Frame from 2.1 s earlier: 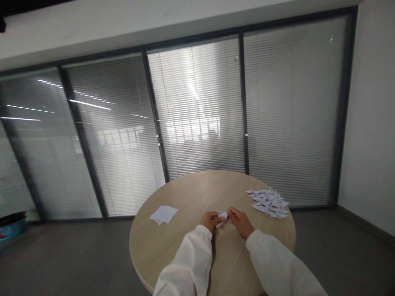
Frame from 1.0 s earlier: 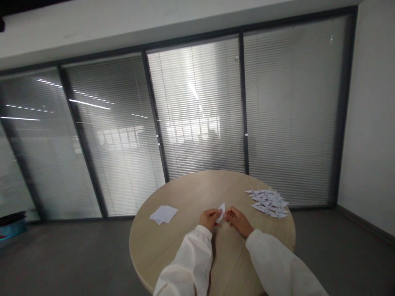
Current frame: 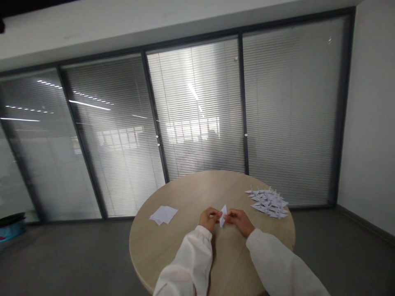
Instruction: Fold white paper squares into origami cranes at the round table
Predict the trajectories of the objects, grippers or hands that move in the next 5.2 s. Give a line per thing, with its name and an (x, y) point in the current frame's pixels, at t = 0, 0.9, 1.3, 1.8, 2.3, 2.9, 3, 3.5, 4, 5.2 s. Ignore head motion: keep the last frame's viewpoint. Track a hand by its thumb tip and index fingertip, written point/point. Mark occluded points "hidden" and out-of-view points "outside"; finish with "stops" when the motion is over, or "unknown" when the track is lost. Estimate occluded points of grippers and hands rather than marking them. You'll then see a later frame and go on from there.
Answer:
left hand: (223, 213)/(221, 217) (222, 215)/(221, 213) (221, 217)/(225, 212) (221, 217)/(225, 214) (220, 210)/(218, 214) (220, 212)/(220, 216) (220, 211)/(220, 216) (221, 212)/(223, 218) (227, 222)/(226, 219) (222, 213)/(225, 213)
right hand: (225, 216)/(227, 221) (224, 217)/(225, 220) (225, 217)/(225, 218) (225, 217)/(224, 217) (224, 224)/(220, 216) (223, 227)/(220, 218) (223, 227)/(220, 217) (224, 216)/(224, 219) (228, 211)/(228, 215) (224, 217)/(225, 216)

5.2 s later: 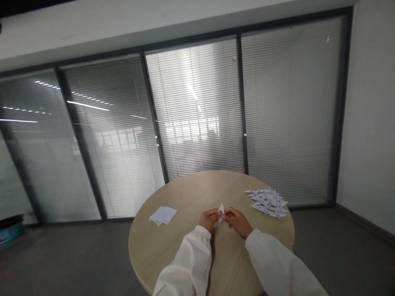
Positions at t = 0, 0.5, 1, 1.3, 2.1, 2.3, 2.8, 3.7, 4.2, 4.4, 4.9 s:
left hand: (222, 213)/(224, 213) (223, 214)/(224, 212) (223, 215)/(221, 214) (224, 215)/(222, 216) (225, 217)/(223, 215) (226, 217)/(224, 216) (224, 215)/(222, 218) (218, 209)/(219, 211) (216, 208)/(215, 210) (214, 206)/(213, 209) (220, 209)/(217, 208)
right hand: (224, 216)/(225, 216) (225, 215)/(225, 218) (225, 215)/(226, 218) (226, 215)/(227, 220) (223, 218)/(223, 215) (223, 219)/(222, 224) (222, 221)/(222, 228) (222, 218)/(223, 225) (224, 218)/(225, 223) (226, 215)/(226, 221) (224, 220)/(226, 225)

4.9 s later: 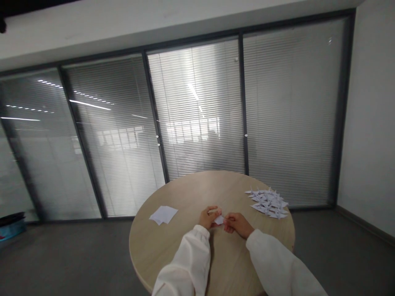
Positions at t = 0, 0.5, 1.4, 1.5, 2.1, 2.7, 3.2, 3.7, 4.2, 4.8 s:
left hand: (220, 209)/(217, 208) (223, 217)/(220, 215) (222, 215)/(218, 213) (221, 214)/(217, 213) (218, 210)/(218, 211) (220, 210)/(217, 211) (221, 212)/(219, 214) stops
right hand: (224, 220)/(226, 225) (226, 216)/(227, 220) (226, 217)/(226, 222) (226, 216)/(225, 221) (229, 212)/(229, 217) (229, 210)/(228, 215) (223, 220)/(223, 218) (223, 220)/(222, 219) (223, 220)/(223, 220) (225, 215)/(226, 216)

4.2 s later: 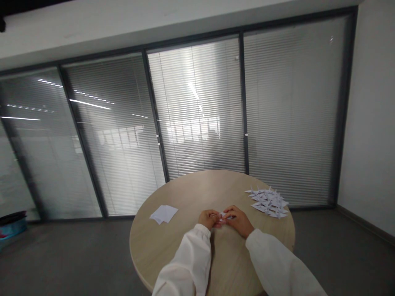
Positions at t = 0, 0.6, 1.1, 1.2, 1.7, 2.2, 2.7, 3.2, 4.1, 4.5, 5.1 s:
left hand: (223, 215)/(221, 216) (223, 214)/(221, 214) (222, 214)/(221, 214) (223, 215)/(222, 214) (223, 215)/(222, 214) (223, 216)/(220, 213) (224, 216)/(219, 213) (223, 217)/(219, 213) (220, 212)/(216, 208) (220, 213)/(218, 212) (226, 220)/(222, 218)
right hand: (223, 220)/(223, 220) (225, 215)/(226, 215) (226, 214)/(226, 215) (226, 214)/(226, 215) (225, 215)/(229, 216) (226, 214)/(230, 208) (226, 214)/(229, 208) (224, 217)/(228, 206) (227, 216)/(228, 204) (228, 214)/(224, 209) (226, 216)/(223, 212)

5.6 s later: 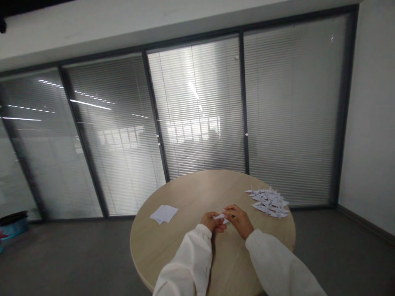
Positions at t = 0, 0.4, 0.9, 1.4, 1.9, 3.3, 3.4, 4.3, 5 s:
left hand: (226, 218)/(222, 218) (225, 217)/(222, 219) (225, 217)/(225, 220) (221, 211)/(222, 215) (221, 211)/(221, 214) (223, 213)/(223, 216) (223, 213)/(223, 217) (224, 213)/(224, 219) (220, 208)/(221, 215)

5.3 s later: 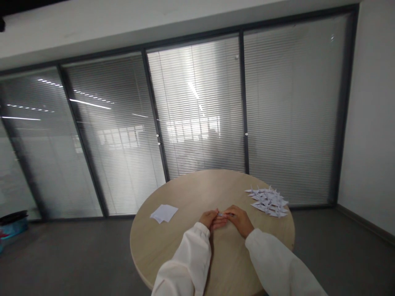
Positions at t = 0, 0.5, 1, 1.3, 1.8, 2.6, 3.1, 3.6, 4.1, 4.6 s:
left hand: (219, 208)/(222, 214) (220, 214)/(218, 210) (221, 216)/(218, 210) (222, 217)/(219, 210) (223, 216)/(220, 210) (222, 216)/(219, 211) (222, 216)/(219, 211) (222, 216)/(219, 213) (223, 218)/(219, 212) (224, 220)/(220, 213)

